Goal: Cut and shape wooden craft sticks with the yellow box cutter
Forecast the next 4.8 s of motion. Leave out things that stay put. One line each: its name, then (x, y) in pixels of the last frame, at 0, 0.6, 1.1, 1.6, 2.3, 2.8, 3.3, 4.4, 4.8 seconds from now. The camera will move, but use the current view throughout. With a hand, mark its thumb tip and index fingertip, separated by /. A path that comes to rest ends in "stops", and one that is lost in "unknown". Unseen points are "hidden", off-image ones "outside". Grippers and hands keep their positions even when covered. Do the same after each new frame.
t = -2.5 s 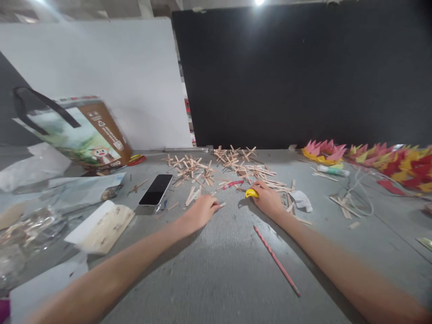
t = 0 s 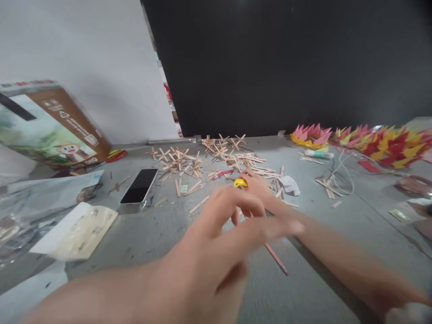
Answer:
pink pencil: (273, 254) (273, 254) (273, 254) (273, 254) (250, 236) (226, 199) (229, 186) (225, 192) (226, 192)
wooden craft stick: (234, 215) (236, 215) (224, 209) (221, 213) (222, 212) (222, 210) stops
left hand: (230, 233)/(272, 221) (223, 220)/(238, 217) (219, 216)/(230, 210) (220, 212)/(227, 203) (223, 221)/(226, 209) (219, 212)/(216, 213) (222, 217)/(223, 204) (224, 221)/(219, 199) (224, 221)/(219, 198)
right hand: (242, 184)/(239, 182) (242, 183)/(239, 179) (243, 183)/(239, 180) (232, 186)/(238, 174) (258, 233)/(261, 226) (230, 195)/(227, 190) (235, 190)/(235, 200) (223, 206)/(231, 209) (223, 206)/(231, 209)

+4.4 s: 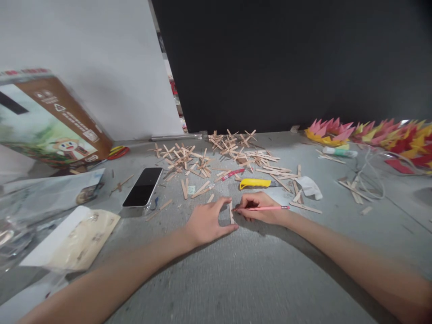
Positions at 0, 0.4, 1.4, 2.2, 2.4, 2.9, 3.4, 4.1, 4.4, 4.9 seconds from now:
left hand: (237, 227)/(230, 202) (237, 227)/(230, 201) (237, 227)/(230, 201) (226, 211)/(225, 197) (234, 225)/(230, 200) (236, 231)/(231, 201) stops

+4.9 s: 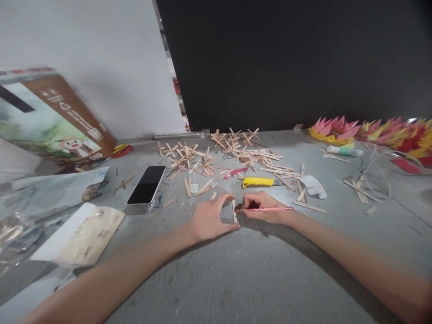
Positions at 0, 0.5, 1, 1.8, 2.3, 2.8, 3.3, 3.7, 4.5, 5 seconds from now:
pink pencil: (265, 209) (266, 209) (265, 209) (270, 202) (268, 209) (268, 211) (270, 207) (271, 205) (265, 210) (265, 210)
wooden craft stick: (234, 212) (234, 212) (234, 212) (241, 210) (237, 210) (241, 218) (232, 225) (231, 214) stops
left hand: (240, 228)/(234, 199) (240, 229)/(234, 199) (240, 228)/(233, 199) (229, 208)/(233, 210) (230, 211)/(231, 215) (230, 209)/(235, 210) (235, 220)/(235, 209) (237, 219)/(232, 208) (238, 225)/(233, 209) (238, 226)/(233, 209)
right hand: (240, 213)/(248, 212) (240, 213)/(249, 212) (240, 213)/(249, 213) (243, 200)/(244, 201) (243, 212)/(249, 213) (243, 217)/(248, 217) (244, 212)/(251, 213) (243, 210)/(250, 211) (238, 213)/(245, 216) (238, 213)/(245, 215)

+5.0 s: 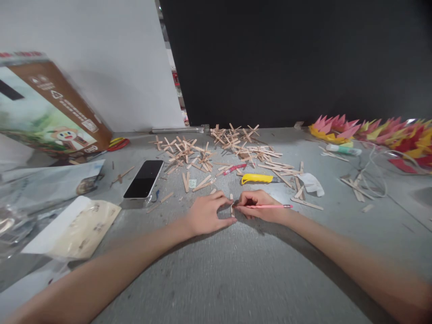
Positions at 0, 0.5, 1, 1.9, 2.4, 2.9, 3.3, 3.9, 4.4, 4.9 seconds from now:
left hand: (236, 221)/(231, 205) (236, 221)/(231, 205) (235, 220)/(233, 199) (236, 221)/(232, 196) (235, 218)/(232, 203) (230, 208)/(228, 211) (228, 205)/(228, 208) (228, 208)/(228, 210) (225, 205)/(227, 207) (224, 206)/(227, 207)
right hand: (236, 209)/(243, 211) (236, 209)/(243, 211) (237, 210)/(244, 212) (237, 210)/(243, 212) (238, 205)/(246, 207) (241, 200)/(248, 202) (241, 206)/(249, 207) (238, 211)/(245, 212) stops

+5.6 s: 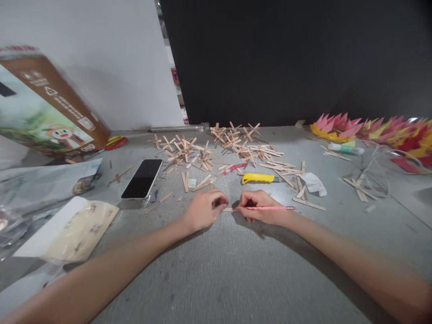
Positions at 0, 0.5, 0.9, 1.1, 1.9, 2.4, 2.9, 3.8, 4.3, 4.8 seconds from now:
pink pencil: (265, 208) (265, 208) (265, 209) (265, 209) (265, 210) (265, 209) (263, 208) (267, 207) (279, 196) (276, 202)
wooden craft stick: (231, 210) (231, 210) (231, 210) (231, 209) (230, 210) (230, 210) (230, 210) (239, 211) stops
left hand: (225, 206)/(227, 208) (225, 206)/(227, 208) (225, 206)/(227, 208) (225, 206)/(227, 208) (225, 206)/(227, 208) (225, 206)/(227, 208) (225, 206)/(227, 209) (228, 206)/(231, 205) (224, 208)/(233, 208) (218, 211)/(232, 209)
right hand: (237, 212)/(244, 212) (237, 211)/(244, 212) (237, 212)/(245, 213) (236, 212)/(244, 213) (236, 213)/(243, 212) (237, 212)/(244, 213) (236, 211)/(243, 212) (247, 190)/(243, 188) (273, 174)/(263, 175) (258, 181)/(253, 171)

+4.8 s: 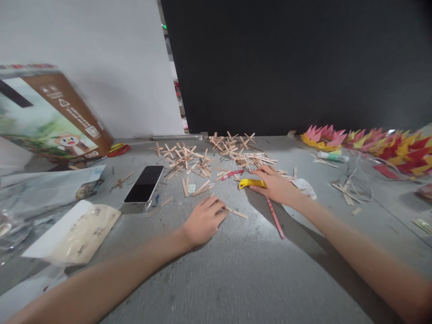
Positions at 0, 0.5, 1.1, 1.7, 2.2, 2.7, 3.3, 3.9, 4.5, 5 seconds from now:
yellow box cutter: (254, 184) (269, 166) (256, 189) (254, 192) (253, 191) (253, 194) (256, 192) (278, 187) (262, 199) (254, 211)
wooden craft stick: (237, 212) (237, 214) (238, 211) (235, 209) (235, 210) (232, 209) (213, 194) (222, 179) (229, 183) (230, 188)
left hand: (216, 214)/(229, 213) (216, 212)/(233, 213) (217, 212)/(233, 216) (217, 212)/(232, 216) (216, 213)/(232, 216) (216, 206)/(229, 209) (208, 200)/(218, 193) (221, 188)/(225, 180) (231, 192)/(231, 178) (232, 197)/(234, 183)
right hand: (253, 186)/(249, 177) (261, 164)/(264, 167) (249, 177)/(260, 192) (247, 179)/(257, 195) (246, 180)/(256, 197) (240, 186)/(253, 200) (241, 182)/(248, 199) (286, 183)/(279, 181) (262, 204)/(264, 201) (256, 217)/(247, 200)

